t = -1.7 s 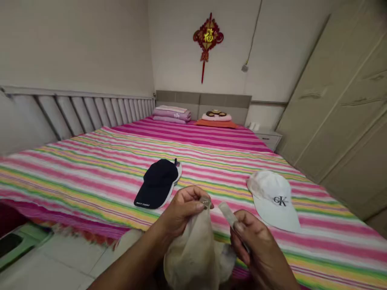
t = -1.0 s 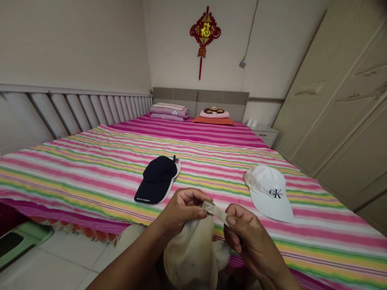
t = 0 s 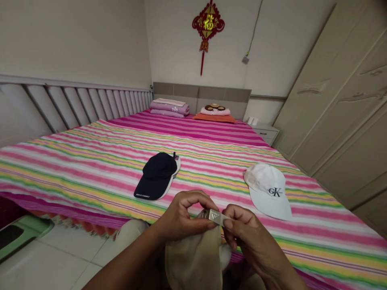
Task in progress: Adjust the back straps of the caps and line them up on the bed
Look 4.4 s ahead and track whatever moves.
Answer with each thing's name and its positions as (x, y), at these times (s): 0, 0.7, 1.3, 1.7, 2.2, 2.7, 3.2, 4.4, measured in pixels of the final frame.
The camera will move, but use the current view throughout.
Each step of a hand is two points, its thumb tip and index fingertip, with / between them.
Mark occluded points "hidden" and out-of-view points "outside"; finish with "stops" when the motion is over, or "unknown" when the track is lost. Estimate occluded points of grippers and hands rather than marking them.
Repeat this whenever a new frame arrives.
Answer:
beige baseball cap: (195, 258) (192, 256) (194, 259) (193, 257) (194, 259) (200, 258) (202, 264) (213, 258)
left hand: (215, 227)/(218, 212) (214, 223)/(215, 212) (215, 227)/(216, 213) (212, 223)/(212, 209) (214, 227)/(215, 211) (205, 205)/(215, 202) (212, 213)/(204, 220) (211, 214)/(204, 210)
right hand: (223, 218)/(228, 230) (221, 214)/(225, 225) (217, 215)/(222, 225) (218, 212)/(220, 223) (217, 210)/(220, 222) (218, 218)/(216, 199) (222, 226)/(219, 223) (228, 229)/(238, 238)

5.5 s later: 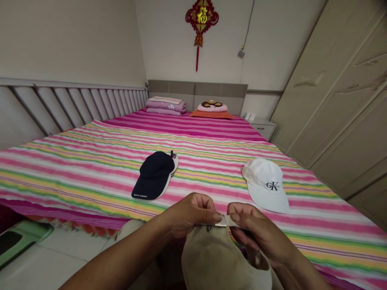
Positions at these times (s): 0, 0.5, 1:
beige baseball cap: (221, 261) (219, 259) (215, 247)
left hand: (223, 216)/(211, 217) (223, 222)/(216, 210) (209, 194)/(210, 187)
right hand: (228, 214)/(237, 226) (228, 213)/(235, 222) (238, 214)/(224, 223)

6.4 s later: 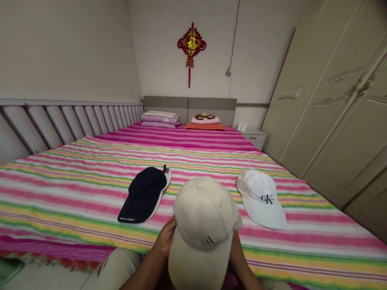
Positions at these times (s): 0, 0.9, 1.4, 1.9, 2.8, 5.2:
beige baseball cap: (204, 230) (211, 219) (219, 185) (219, 189) (221, 192) (223, 194)
left hand: (181, 218)/(184, 212) (193, 210)/(195, 203) (207, 183)/(207, 180) (207, 186)/(208, 188) (207, 197)/(209, 188) (208, 185)/(209, 181)
right hand: (222, 216)/(217, 213) (234, 218)/(231, 216) (235, 194)/(236, 186) (237, 199)/(236, 193) (225, 215)/(235, 206) (247, 227)/(239, 216)

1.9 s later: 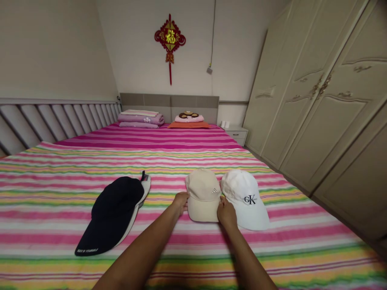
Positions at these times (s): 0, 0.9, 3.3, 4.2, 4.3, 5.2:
beige baseball cap: (203, 194) (204, 198) (207, 199) stops
navy baseball cap: (112, 213) (112, 213) (112, 213) (112, 213) (112, 213) (90, 213)
white cap with small dark emblem: (142, 198) (142, 198) (142, 198) (142, 198) (142, 198) (121, 204)
left hand: (191, 192)/(192, 194) (191, 204)/(192, 193) (191, 191)/(192, 186) (91, 262)/(89, 259) (87, 261)/(85, 259) (76, 242)/(79, 234)
right hand: (222, 203)/(220, 196) (209, 224)/(220, 211) (233, 233)/(224, 221) (214, 275)/(208, 263) unknown

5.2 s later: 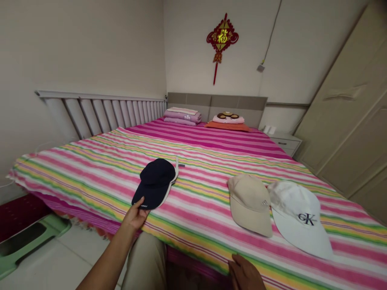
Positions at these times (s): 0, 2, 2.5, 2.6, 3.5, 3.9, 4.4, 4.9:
beige baseball cap: (250, 203) (250, 203) (250, 200) (249, 199) (260, 200) stops
navy baseball cap: (154, 182) (154, 183) (154, 183) (154, 183) (154, 183) (154, 181) (183, 187) (215, 231)
white cap with CK logo: (299, 216) (311, 216) stops
left hand: (146, 198)/(147, 194) (140, 206)/(139, 207) (140, 207)/(140, 208) (140, 207)/(140, 207) (140, 207)/(140, 207) (140, 201)/(138, 201) (175, 218)/(173, 204) (184, 227)/(196, 225)
right hand: (232, 269)/(229, 260) (323, 250)/(323, 249) (259, 225)/(263, 228) (259, 222)/(259, 223) (267, 222)/(266, 222) (257, 241)/(257, 240) (228, 230)/(221, 234) (242, 211)/(227, 209)

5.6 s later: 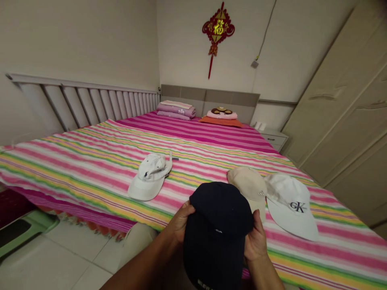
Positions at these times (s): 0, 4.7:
navy baseball cap: (218, 230) (220, 237)
left hand: (198, 210)/(202, 199) (194, 195)/(201, 196)

